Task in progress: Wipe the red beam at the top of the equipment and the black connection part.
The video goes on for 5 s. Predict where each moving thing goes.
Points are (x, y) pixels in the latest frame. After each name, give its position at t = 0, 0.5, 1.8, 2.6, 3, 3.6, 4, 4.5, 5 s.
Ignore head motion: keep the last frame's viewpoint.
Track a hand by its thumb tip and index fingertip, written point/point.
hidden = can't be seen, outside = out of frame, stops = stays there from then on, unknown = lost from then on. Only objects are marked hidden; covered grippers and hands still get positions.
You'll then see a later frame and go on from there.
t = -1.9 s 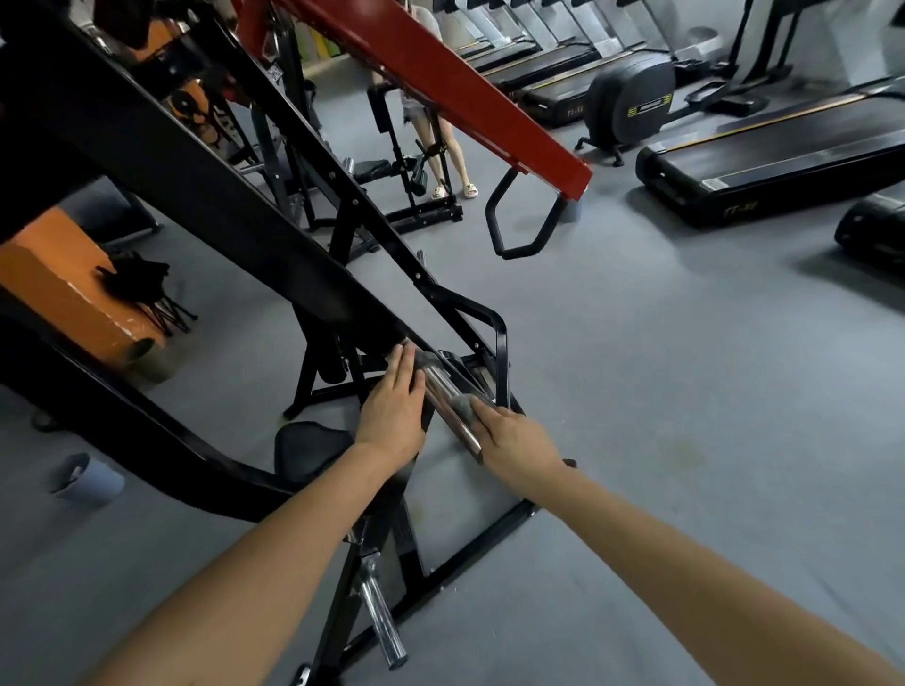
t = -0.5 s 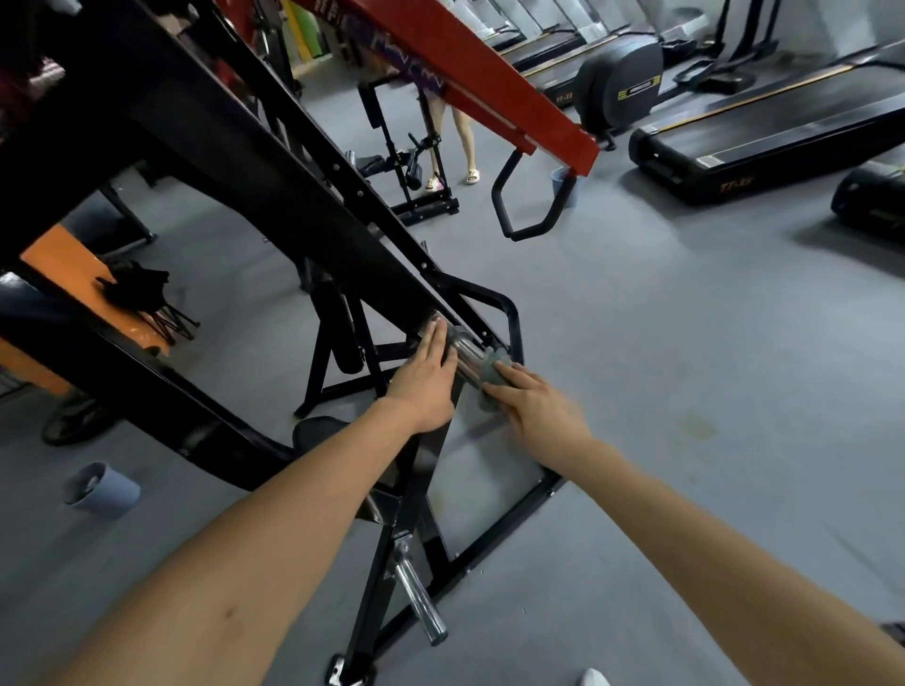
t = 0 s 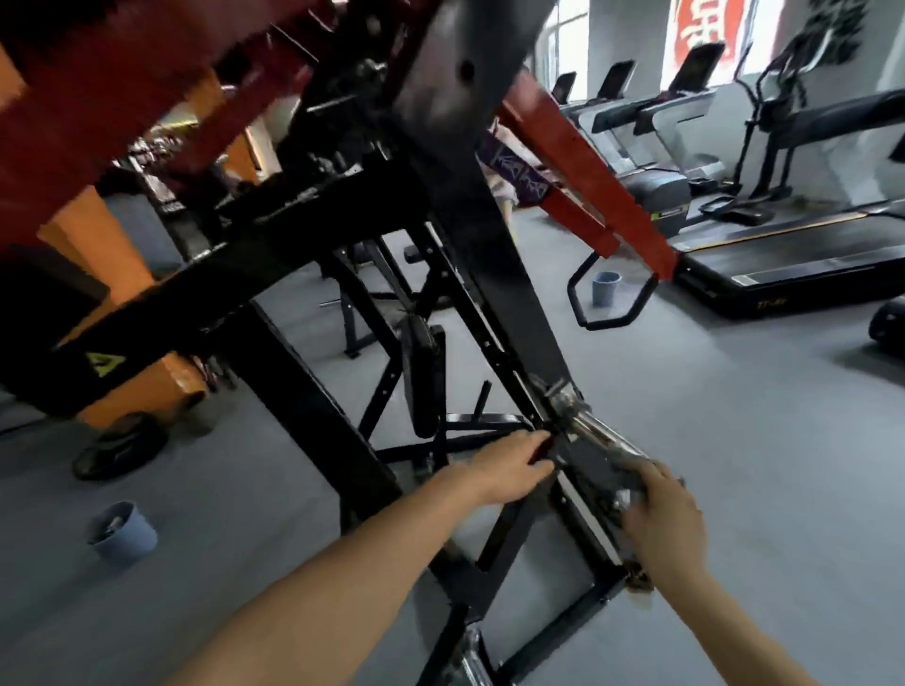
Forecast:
gray cleaning cloth: (601, 472) (266, 360) (214, 334) (230, 356) (344, 476) (383, 503) (402, 524) (471, 547) (468, 565)
left hand: (550, 468)/(549, 439) (270, 378)/(275, 364) (176, 402)/(171, 359) (187, 440)/(188, 395) (241, 481)/(267, 444) (316, 493)/(341, 459) (345, 506)/(372, 482) (395, 500)/(396, 483) (427, 512)/(415, 508)
right hand: (638, 505)/(619, 469) (266, 416)/(265, 379) (212, 379)/(199, 330) (217, 393)/(214, 344) (328, 506)/(336, 465) (361, 522)/(394, 494) (389, 522)/(418, 520) (463, 560)/(471, 559) (457, 564)/(456, 569)

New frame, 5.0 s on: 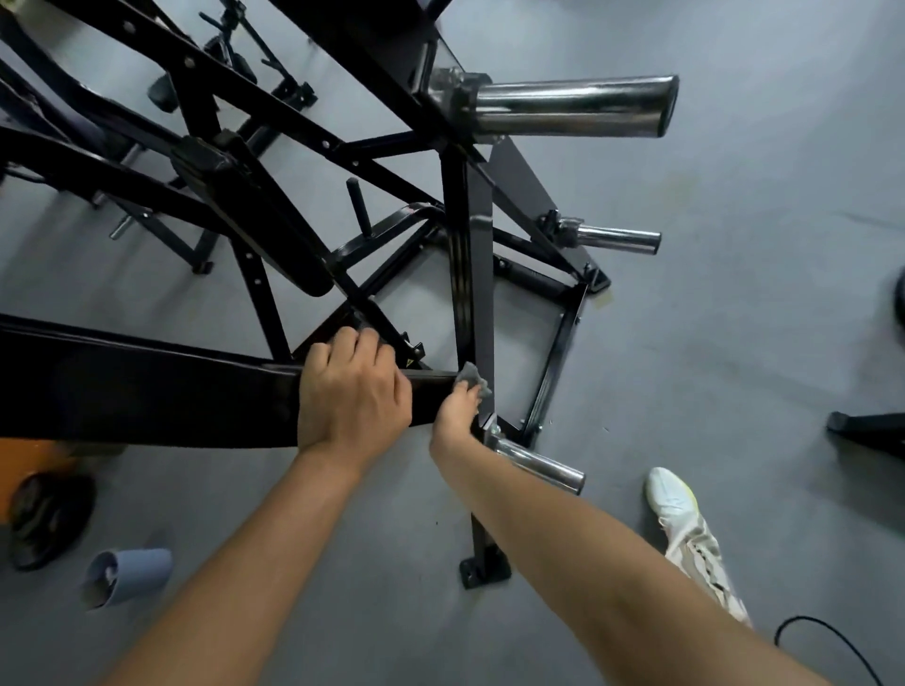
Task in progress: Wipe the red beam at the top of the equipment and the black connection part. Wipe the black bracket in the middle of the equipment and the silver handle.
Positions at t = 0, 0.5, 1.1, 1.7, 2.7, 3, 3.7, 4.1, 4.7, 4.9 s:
gray cleaning cloth: (471, 380) (488, 247) (490, 269) (489, 363) (502, 444) (539, 471) (552, 460) (531, 461) (521, 453) (545, 467)
left hand: (387, 362)/(369, 367) (421, 323)/(419, 300) (456, 310)/(468, 260) (464, 441)/(474, 427) (501, 483)/(507, 474) (505, 498)/(512, 485) (517, 493)/(526, 480) (509, 524)/(518, 510) (502, 529)/(508, 516) (495, 526)/(498, 511)
right hand: (459, 388)/(460, 391) (478, 255)/(498, 240) (483, 292)/(482, 270) (494, 379)/(486, 361) (515, 455)/(502, 437) (561, 494)/(540, 478) (560, 466)/(565, 467) (549, 488)/(520, 453) (534, 482)/(500, 458) (551, 497)/(523, 473)

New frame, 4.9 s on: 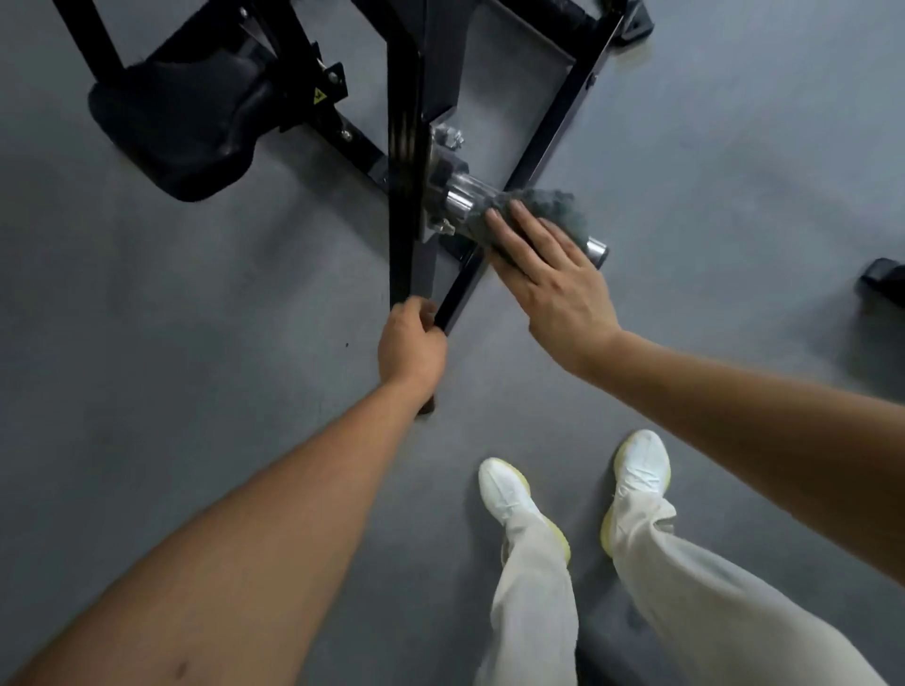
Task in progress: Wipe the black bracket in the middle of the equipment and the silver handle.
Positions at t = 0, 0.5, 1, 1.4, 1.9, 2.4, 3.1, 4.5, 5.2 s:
gray cleaning cloth: (537, 221) (442, 239) (429, 275) (420, 315) (417, 329) (421, 375) (458, 318) (517, 210) (556, 150)
left hand: (426, 329)/(434, 307) (403, 280)/(414, 272) (402, 304)/(413, 299) (401, 339)/(407, 314) (382, 348)/(393, 328) (393, 370)/(399, 367) (451, 328)/(456, 314) (484, 238)/(493, 215) (492, 221)/(503, 197)
right hand: (537, 279)/(493, 230) (443, 244)/(448, 231) (435, 289)/(430, 281) (428, 325)/(424, 322) (424, 334)/(424, 334) (426, 385)/(421, 383) (457, 335)/(455, 330) (520, 213)/(520, 205) (544, 166)/(542, 154)

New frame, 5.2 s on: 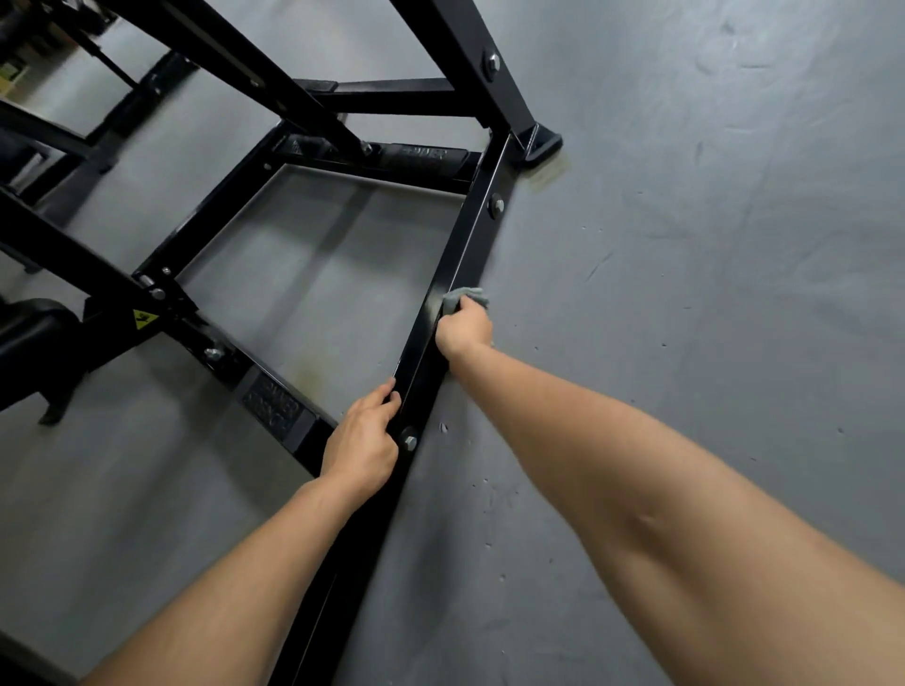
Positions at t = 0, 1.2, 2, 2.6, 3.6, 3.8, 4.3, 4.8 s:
gray cleaning cloth: (464, 301) (489, 246) (477, 238) (470, 229) (503, 166) (511, 159) (508, 145) (505, 246)
left hand: (370, 433)/(392, 388) (435, 345)/(450, 281) (431, 337)/(448, 276) (445, 271)/(438, 267) (466, 237)/(464, 220) (469, 237)/(469, 219) (463, 234)/(464, 215) (469, 265)/(468, 229)
right hand: (449, 328)/(447, 313) (471, 265)/(469, 259) (470, 254)/(464, 248) (461, 249)/(459, 245) (486, 198)/(496, 180) (482, 188)/(487, 187) (487, 167)/(481, 175) (507, 270)/(494, 255)

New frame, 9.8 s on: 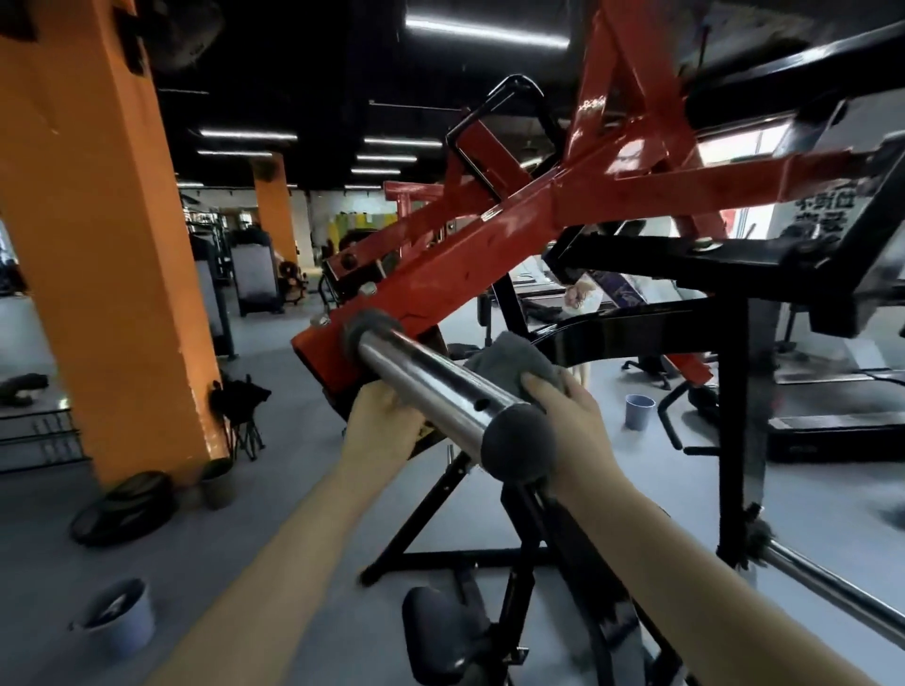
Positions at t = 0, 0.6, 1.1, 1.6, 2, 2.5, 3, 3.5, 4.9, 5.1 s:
gray cleaning cloth: (506, 368) (440, 300) (455, 279) (439, 281) (423, 309) (400, 321) (443, 270) (524, 224) (562, 197) (624, 190)
left hand: (424, 400)/(432, 415) (384, 290)/(402, 300) (398, 255)/(405, 272) (384, 243)/(397, 263) (382, 244)/(401, 260) (383, 240)/(402, 254) (416, 225)/(426, 238) (434, 230)/(439, 240) (556, 162)/(550, 178) (561, 181)/(559, 181)
right hand: (528, 377)/(527, 367) (407, 366)/(411, 305) (435, 320)/(437, 279) (443, 303)/(433, 291) (441, 322)/(425, 323) (431, 328)/(418, 326) (434, 307)/(430, 286) (500, 260)/(514, 223) (561, 267)/(554, 220) (628, 245)/(626, 195)

